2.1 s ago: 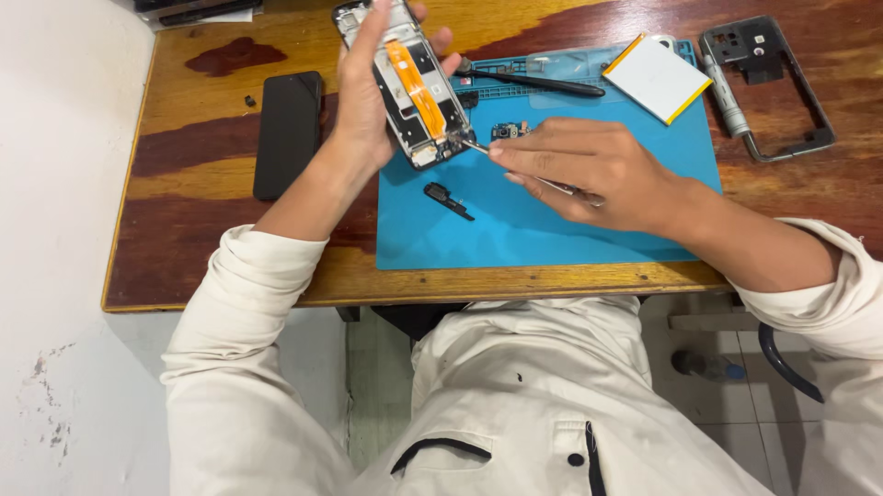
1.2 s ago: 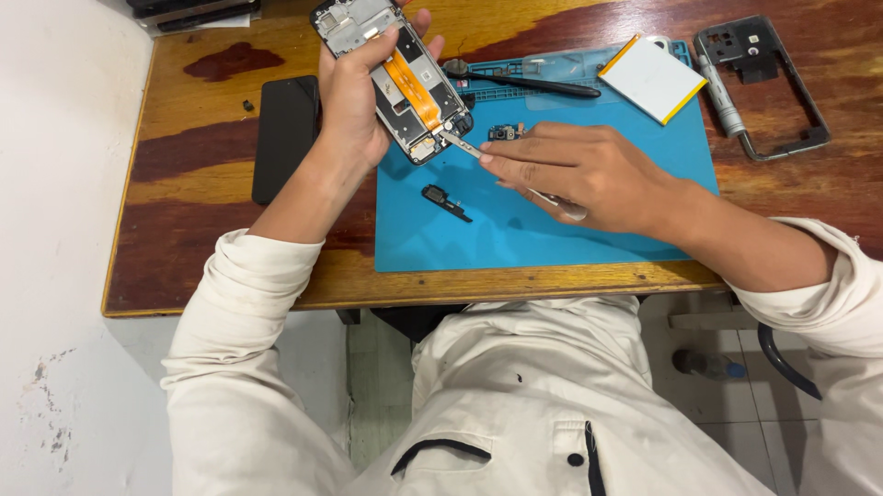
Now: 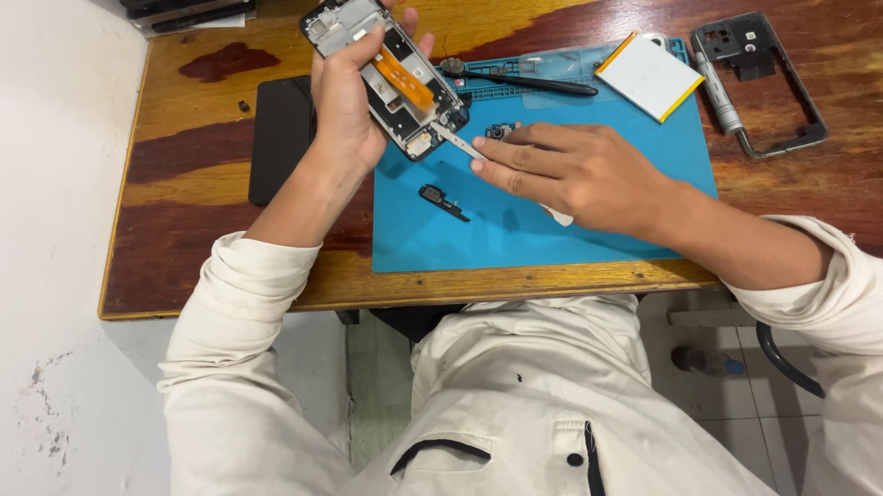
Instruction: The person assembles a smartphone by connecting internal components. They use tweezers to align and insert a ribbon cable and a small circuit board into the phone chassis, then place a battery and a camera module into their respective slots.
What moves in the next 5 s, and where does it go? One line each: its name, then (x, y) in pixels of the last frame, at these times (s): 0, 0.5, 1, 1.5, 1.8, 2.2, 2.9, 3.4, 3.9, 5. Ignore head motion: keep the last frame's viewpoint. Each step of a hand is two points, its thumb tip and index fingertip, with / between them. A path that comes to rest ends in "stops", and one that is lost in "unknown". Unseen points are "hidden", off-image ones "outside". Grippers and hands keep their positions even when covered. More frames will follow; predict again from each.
open phone chassis: (385, 74) (387, 81) (397, 79) (401, 86) (425, 103) (437, 113) (437, 115) (436, 113) (437, 113) (463, 128)
metal pry tool: (502, 174) (527, 151) (536, 164) (537, 166) (534, 180) (533, 185) (532, 190) (532, 188) (525, 183) (525, 134)
orange ribbon cable: (403, 80) (415, 65) (460, 139) stops
small circuit board: (446, 128) (431, 143) (438, 156) (442, 162) (454, 182) (458, 191) (460, 190) (458, 191) (457, 191) (457, 198)
left hand: (381, 10)/outside outside outside outside (390, 24)/(437, 13) (401, 39)/(452, 10) (403, 38)/(443, 8) (404, 34)/(450, 11) (405, 37)/(453, 9) (452, 95)/(490, 50)
right hand: (520, 182)/(477, 161) (514, 157)/(500, 136) (511, 171)/(495, 151) (512, 171)/(508, 155) (509, 187)/(511, 175) (511, 204)/(497, 179) (510, 207)/(498, 188) (510, 203)/(498, 186) (509, 203)/(490, 183) (506, 144)/(495, 169)

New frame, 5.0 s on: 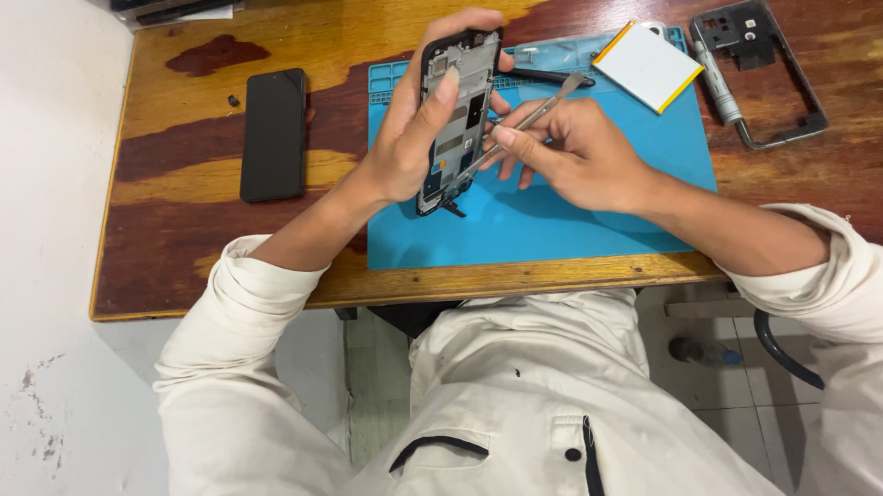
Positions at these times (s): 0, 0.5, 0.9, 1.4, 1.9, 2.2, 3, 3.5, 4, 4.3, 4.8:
open phone chassis: (458, 121) (453, 119) (456, 120) (445, 112) (427, 107) (427, 111) (412, 97) (418, 93) (421, 93) (422, 94) (437, 110)
metal pry tool: (521, 127) (513, 149) (520, 130) (515, 127) (524, 169) (537, 160) (530, 163) (565, 114) (531, 132) (538, 127) (525, 191)
small circuit board: (453, 193) (453, 193) (453, 194) (450, 190) (449, 184) (445, 187) (439, 151) (450, 168) (450, 167) (452, 168) (451, 193)
left hand: (446, 87)/(485, 40) (442, 83)/(477, 32) (445, 87)/(481, 36) (427, 64)/(467, 22) (383, 9)/(448, 7) (372, 5)/(454, 16) (326, 4)/(423, 6) (375, 20)/(432, 14) (397, 26)/(434, 19) (395, 25)/(436, 18) (392, 20)/(474, 40)
right hand: (502, 137)/(491, 163) (502, 165)/(487, 163) (500, 143)/(488, 152) (498, 128)/(486, 149) (499, 185)/(487, 166) (507, 177)/(493, 162) (507, 177)/(498, 150) (534, 111)/(531, 116) (508, 144)/(510, 130) (514, 135)/(510, 132) (501, 215)/(492, 188)

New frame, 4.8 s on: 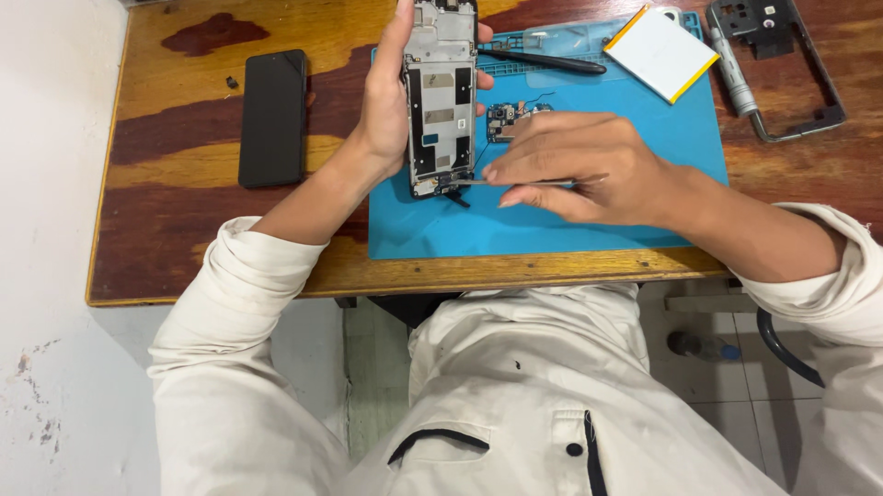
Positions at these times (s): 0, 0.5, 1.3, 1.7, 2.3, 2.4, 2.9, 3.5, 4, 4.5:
metal pry tool: (531, 182) (528, 183) (540, 148) (532, 157) (518, 166) (535, 157) (531, 157) (536, 104) stops
small circuit board: (454, 182) (457, 185) (453, 179) (451, 178) (452, 179) (452, 179) (453, 177) (450, 178) (450, 179) (559, 282)
left hand: outside/(481, 23) (405, 24)/(477, 28) (408, 7)/(483, 19) (417, 10)/(479, 20) (416, 7)/(481, 17) (416, 6)/(480, 16) (417, 3)/(478, 18) (421, 9)/(477, 24) (427, 12)/(477, 19) (429, 14)/(474, 16)
right hand: (506, 206)/(497, 178) (505, 201)/(498, 184) (514, 162)/(512, 148) (508, 172)/(503, 156) (507, 188)/(500, 166) (508, 171)/(507, 159) (509, 170)/(512, 157) (524, 98)/(515, 119) (524, 92)/(512, 117) (527, 104)/(516, 116)

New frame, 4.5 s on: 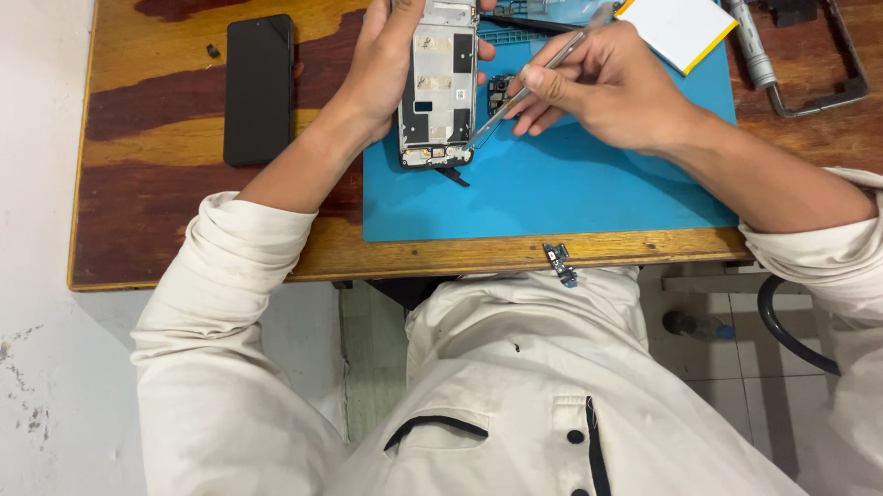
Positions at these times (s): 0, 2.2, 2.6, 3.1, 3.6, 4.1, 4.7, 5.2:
open phone chassis: (439, 70) hidden (442, 65) (443, 68) (399, 25) outside outside outside
small circuit board: (560, 265) (578, 337) (558, 125) (515, 93) stops
black brush: (533, 23) (533, 23) (533, 23) (533, 23) (533, 23) (533, 23) outside (518, 38)
right hand: (531, 76)/(518, 88) (697, 372)/(604, 354) (576, 138)/(564, 125) (536, 93)/(520, 75) (536, 140)/(530, 69) outside outside (602, 55)/(561, 28)

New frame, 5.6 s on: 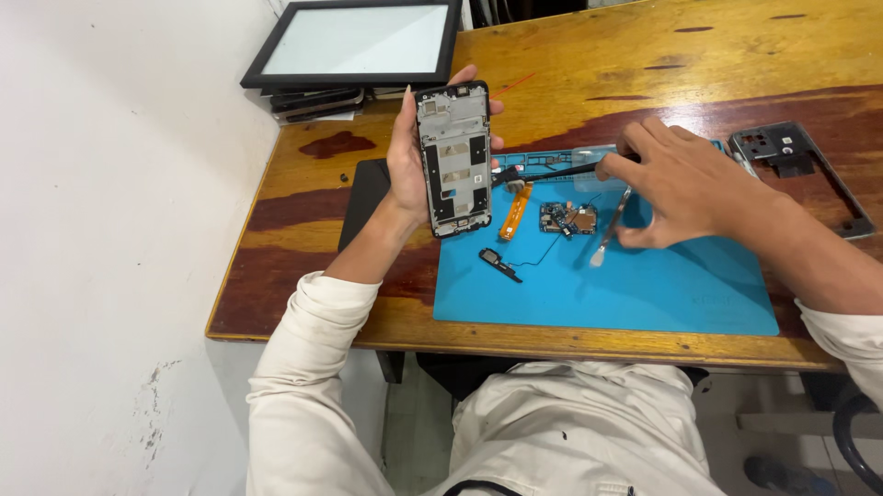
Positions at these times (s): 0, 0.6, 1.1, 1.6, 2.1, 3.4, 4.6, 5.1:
open phone chassis: (455, 158) (464, 163) (469, 161) (472, 165) (464, 160) (478, 173) (486, 177) (484, 177)
black brush: (559, 174) (583, 148) (525, 224) (528, 234) (556, 219) (553, 213) (528, 236) hidden
left hand: (405, 76)/(484, 44) (413, 73)/(501, 59) (414, 84)/(496, 55) (407, 97)/(492, 67) (396, 94)/(478, 62) (414, 108)/(509, 109) (429, 99)/(525, 109) (429, 94)/(526, 106)
right hand: (621, 228)/(609, 171) (618, 159)/(631, 145) (552, 231)/(565, 216) (566, 240)/(580, 224) (581, 227)/(600, 221) (566, 185)/(594, 198) (549, 183)/(588, 206) unknown

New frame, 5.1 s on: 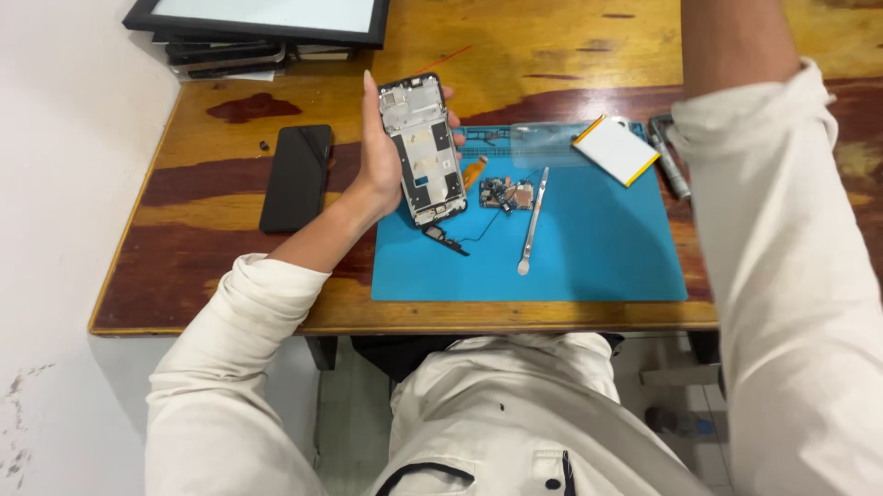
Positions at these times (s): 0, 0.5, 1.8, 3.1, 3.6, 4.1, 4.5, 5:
black brush: hidden hidden (493, 150) (471, 178) (471, 188) (483, 176) (477, 188) (523, 169)

